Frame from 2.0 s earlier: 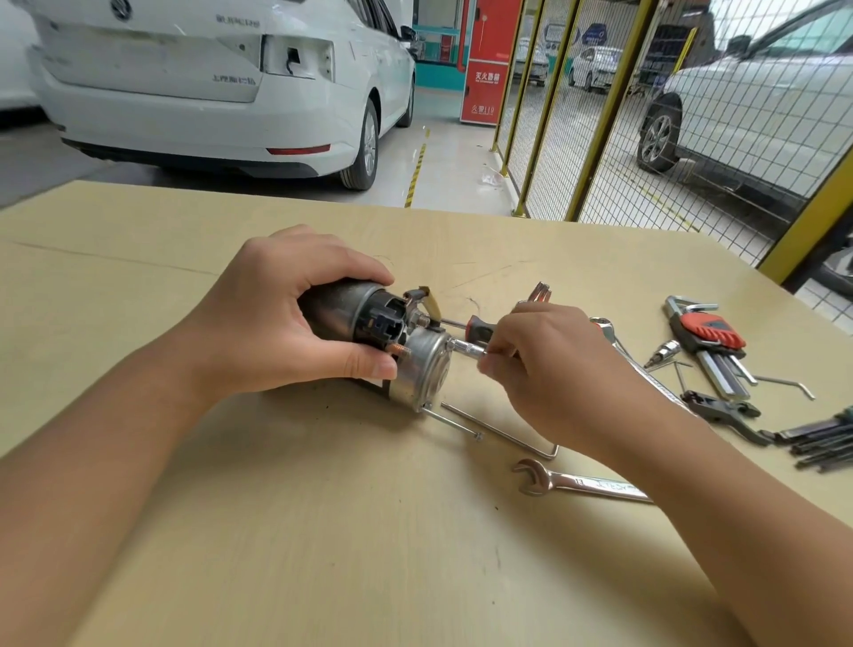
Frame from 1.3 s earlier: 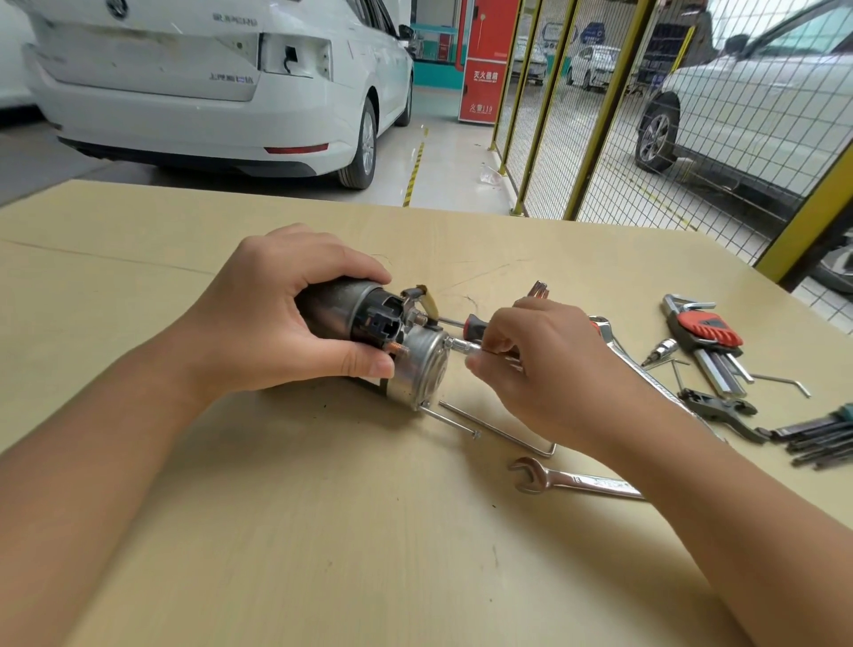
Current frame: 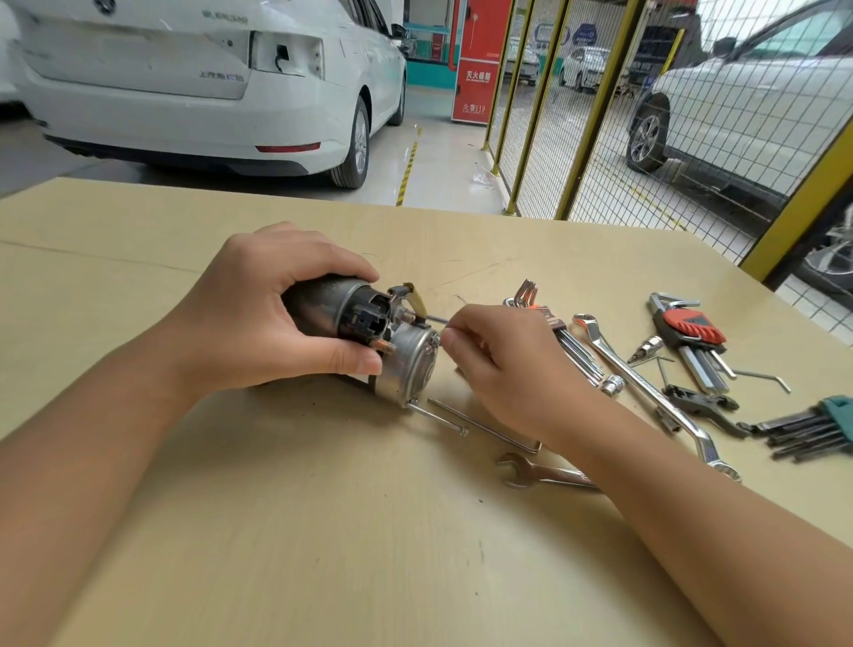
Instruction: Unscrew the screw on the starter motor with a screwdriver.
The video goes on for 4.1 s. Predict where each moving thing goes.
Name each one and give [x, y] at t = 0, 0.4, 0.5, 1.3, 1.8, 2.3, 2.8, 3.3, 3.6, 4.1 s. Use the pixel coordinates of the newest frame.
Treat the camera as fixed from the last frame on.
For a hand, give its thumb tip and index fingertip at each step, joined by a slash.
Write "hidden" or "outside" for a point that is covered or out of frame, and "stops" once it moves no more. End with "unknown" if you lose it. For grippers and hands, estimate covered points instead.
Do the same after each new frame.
right hand: [446, 329]/[454, 352] [444, 329]/[452, 355] [443, 330]/[450, 353] [444, 337]/[452, 356] [447, 329]/[472, 361] [445, 337]/[452, 353] [442, 341]/[443, 342] [447, 348]/[447, 343] [455, 337]/[462, 361] [449, 334]/[442, 343]

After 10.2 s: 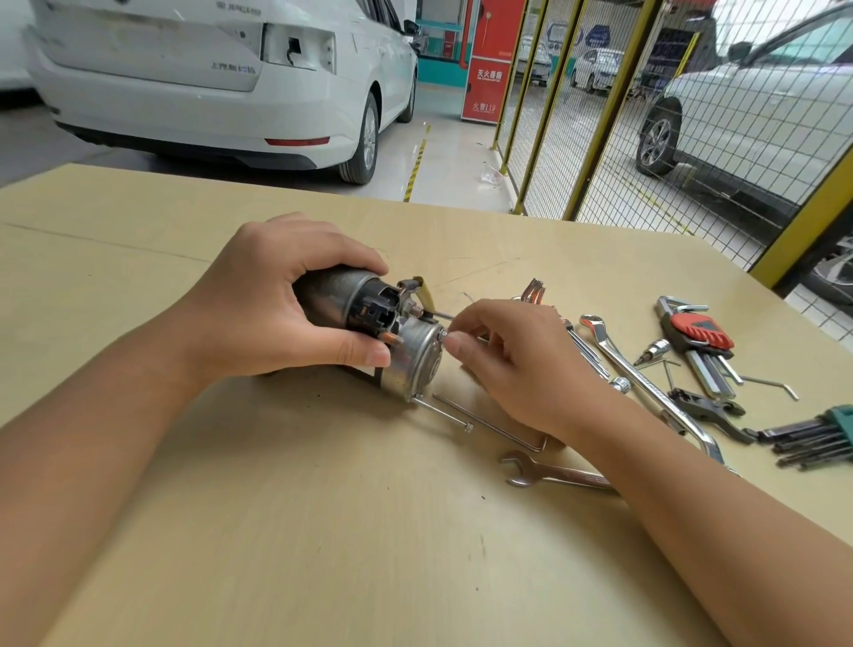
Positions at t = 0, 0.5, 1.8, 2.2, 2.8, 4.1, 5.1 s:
left hand: [387, 358]/[388, 278] [387, 359]/[388, 278] [388, 357]/[386, 277] [387, 358]/[386, 276] [389, 357]/[384, 277] [407, 332]/[398, 285] [419, 348]/[420, 277]
right hand: [446, 333]/[455, 344] [446, 332]/[463, 358] [449, 332]/[463, 360] [450, 330]/[465, 359] [449, 346]/[458, 340] [451, 332]/[456, 357] [448, 345]/[463, 342]

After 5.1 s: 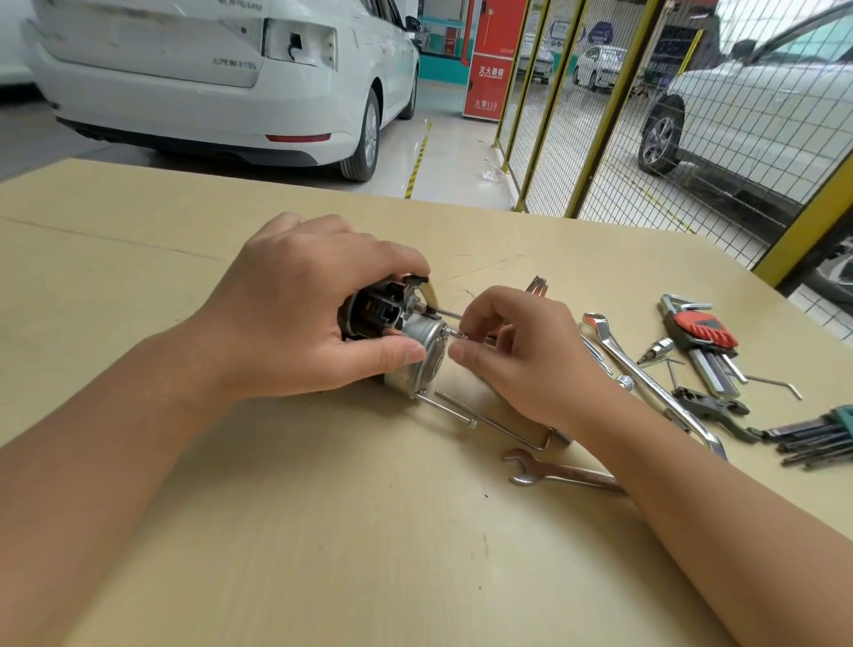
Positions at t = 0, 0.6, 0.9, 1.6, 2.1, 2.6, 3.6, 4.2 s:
right hand: [451, 342]/[466, 339] [453, 334]/[464, 355] [460, 321]/[463, 352] [467, 318]/[456, 316] [458, 335]/[454, 322] [448, 342]/[462, 344] [455, 328]/[467, 359] [450, 345]/[464, 347]

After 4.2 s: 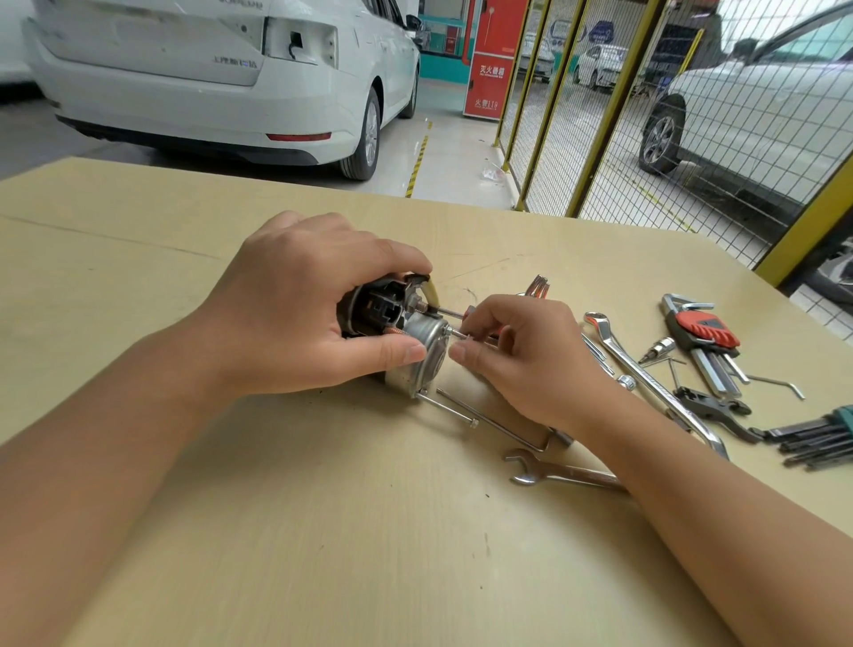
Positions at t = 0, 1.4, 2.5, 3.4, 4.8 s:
right hand: [451, 344]/[466, 346] [456, 327]/[469, 355] [453, 332]/[470, 348] [454, 332]/[476, 364] [447, 345]/[474, 353]

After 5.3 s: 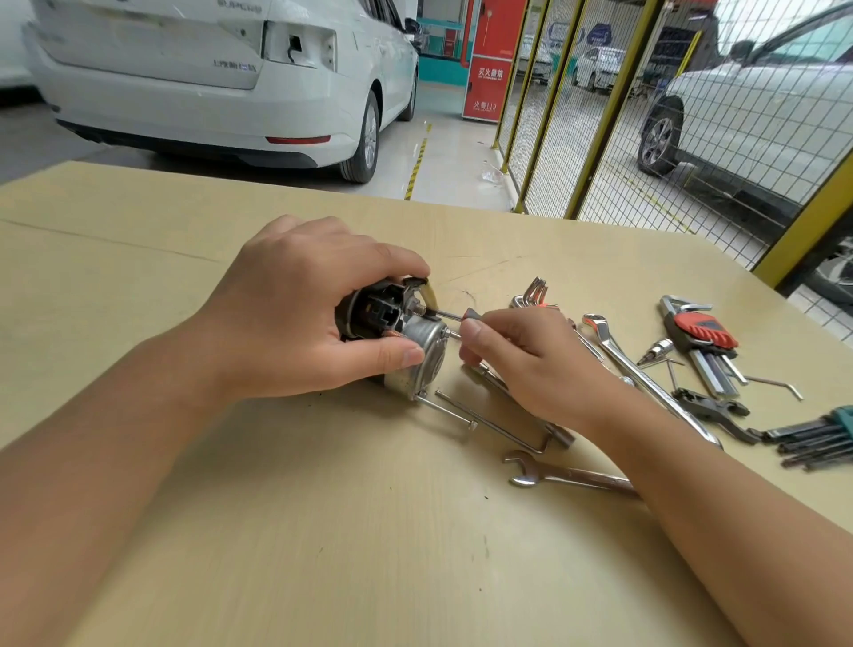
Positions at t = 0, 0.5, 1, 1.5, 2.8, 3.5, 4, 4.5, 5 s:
right hand: [459, 327]/[478, 367] [459, 331]/[477, 362] [449, 347]/[469, 353] [448, 344]/[475, 354] [455, 333]/[476, 368] [451, 347]/[481, 350] [452, 345]/[479, 354] [454, 337]/[480, 359] [455, 332]/[480, 359]

